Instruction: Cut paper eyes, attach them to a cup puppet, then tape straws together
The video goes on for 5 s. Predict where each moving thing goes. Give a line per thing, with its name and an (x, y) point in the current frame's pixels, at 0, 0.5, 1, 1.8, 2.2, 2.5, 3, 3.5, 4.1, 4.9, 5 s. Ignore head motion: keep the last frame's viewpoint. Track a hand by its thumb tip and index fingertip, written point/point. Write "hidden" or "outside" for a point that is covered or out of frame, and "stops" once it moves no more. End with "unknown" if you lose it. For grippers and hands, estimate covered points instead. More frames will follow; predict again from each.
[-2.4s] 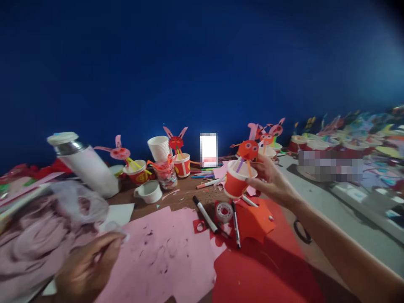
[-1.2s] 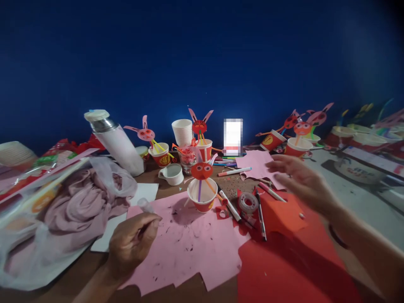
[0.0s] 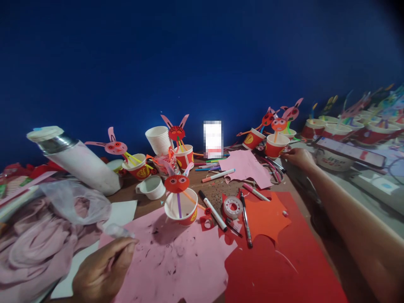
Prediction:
small round red paper cutout: hidden hidden hidden hidden hidden hidden (157, 251) (164, 235) (158, 228) (156, 221) (157, 222)
left hand: (131, 246)/(134, 245) (130, 246)/(132, 244) (130, 245)/(133, 243) (129, 247)/(133, 244) (126, 250)/(132, 248) (123, 255)/(131, 257) (147, 266)/(156, 256) (163, 243)/(167, 237) (155, 229)/(157, 231) (156, 222)/(155, 225) (157, 222)/(156, 225)

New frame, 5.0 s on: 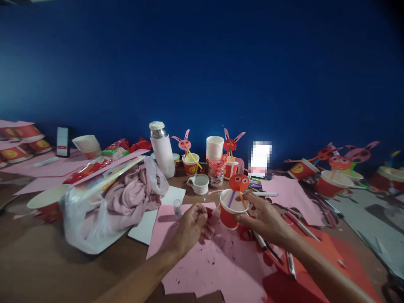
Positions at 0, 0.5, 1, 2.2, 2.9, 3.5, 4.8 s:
small round red paper cutout: (209, 212) (210, 218) (209, 220) (212, 219) (212, 221) (210, 218) (209, 215)
left hand: (210, 212)/(208, 215) (209, 216)/(209, 217) (208, 221)/(207, 219) (212, 217)/(212, 218) (213, 217)/(213, 221) (211, 218)/(211, 221) (209, 217)/(211, 206)
right hand: (240, 213)/(235, 203) (239, 214)/(233, 200) (238, 214)/(233, 199) (241, 213)/(235, 196) (243, 214)/(238, 202) (238, 213)/(234, 194) (237, 213)/(233, 192)

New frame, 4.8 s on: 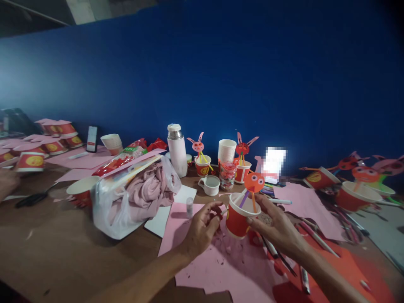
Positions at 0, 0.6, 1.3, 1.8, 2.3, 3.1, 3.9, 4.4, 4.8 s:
left hand: (221, 217)/(223, 207) (221, 218)/(223, 216) (223, 219)/(224, 216) (222, 218)/(221, 216) (223, 218)/(220, 215) (225, 219)/(222, 214) (224, 220)/(223, 214) (222, 221)/(222, 219) (223, 222)/(225, 221)

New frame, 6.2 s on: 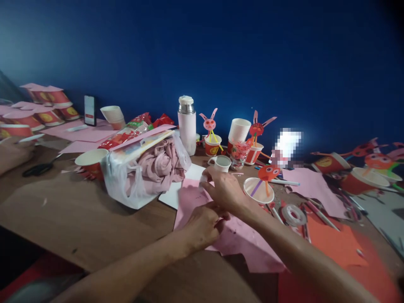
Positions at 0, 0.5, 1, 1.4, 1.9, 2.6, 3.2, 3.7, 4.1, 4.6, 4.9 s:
white glue stick with blue label: (225, 196) (271, 221) (248, 238) (262, 235) (259, 232) (234, 218) (235, 218) (240, 219) (248, 222) (239, 223) (238, 223)
left hand: (221, 221)/(229, 221) (223, 233)/(234, 235) (245, 236)/(244, 227) (231, 207)/(227, 208) (223, 206)/(224, 203) (238, 212)/(233, 213) (238, 212)/(236, 212) (238, 216)/(239, 206) (220, 210)/(228, 211) (217, 218)/(229, 220) (215, 222)/(226, 224)
right hand: (205, 183)/(203, 178) (280, 216)/(272, 201) (246, 240)/(244, 217) (260, 242)/(257, 239) (262, 236)/(251, 224) (241, 230)/(244, 231) (244, 226)/(243, 239) (248, 224)/(247, 213) (247, 221)/(247, 218) (235, 219)/(238, 218) (232, 220)/(235, 220)

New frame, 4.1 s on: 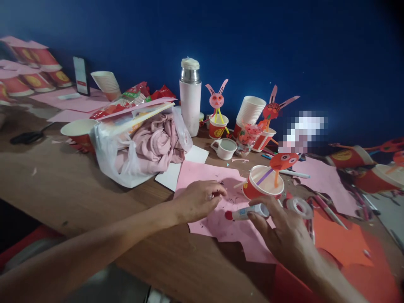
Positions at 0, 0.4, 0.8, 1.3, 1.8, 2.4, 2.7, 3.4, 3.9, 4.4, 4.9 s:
white glue stick with blue label: (250, 212) (238, 210) (237, 210) (238, 210) (240, 210) (241, 209) (246, 204) (253, 202) (270, 188) (244, 207) (249, 216)
small round red paper cutout: (229, 215) (229, 215) (229, 215) (229, 215) (229, 214) (229, 213) (229, 206) (228, 207) (219, 184) (212, 169) (227, 177)
left hand: (220, 197)/(229, 199) (216, 204)/(229, 207) (213, 208)/(225, 211) (213, 207)/(227, 208) (213, 206)/(226, 210) (214, 206)/(225, 210) (219, 204)/(226, 207) (228, 205)/(237, 207) (220, 187)/(218, 186) (214, 171)/(217, 172) (231, 182)/(232, 185)
right hand: (251, 212)/(250, 208) (237, 208)/(240, 206) (234, 209)/(236, 209) (234, 208)/(238, 210) (235, 207)/(239, 208) (239, 206)/(240, 206) (248, 204)/(247, 200) (264, 194)/(257, 199) (277, 192)/(274, 191) (249, 216)/(252, 214) (255, 223)/(256, 222)

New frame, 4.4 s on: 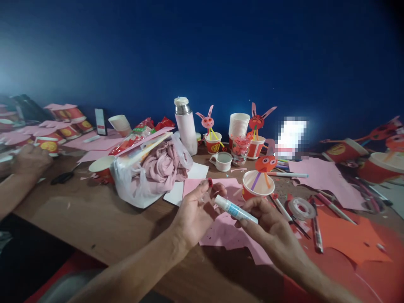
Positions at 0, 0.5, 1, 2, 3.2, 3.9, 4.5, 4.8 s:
white glue stick with blue label: (236, 210) (240, 217) (236, 219) (234, 214) (232, 219) (230, 218) stops
small round red paper cutout: (210, 182) (224, 188) (223, 191) (222, 185) (221, 188) (218, 187) stops
left hand: (209, 183)/(210, 183) (222, 190)/(222, 192) (223, 192)/(225, 196) (223, 185)/(225, 191) (223, 187)/(220, 196) (221, 188)/(218, 196) stops
right hand: (241, 218)/(244, 216) (246, 223)/(247, 222) (243, 225)/(242, 222) (243, 226)/(238, 220) (244, 220)/(243, 251) (237, 226)/(239, 242) (237, 225)/(239, 244) (238, 224)/(236, 252)

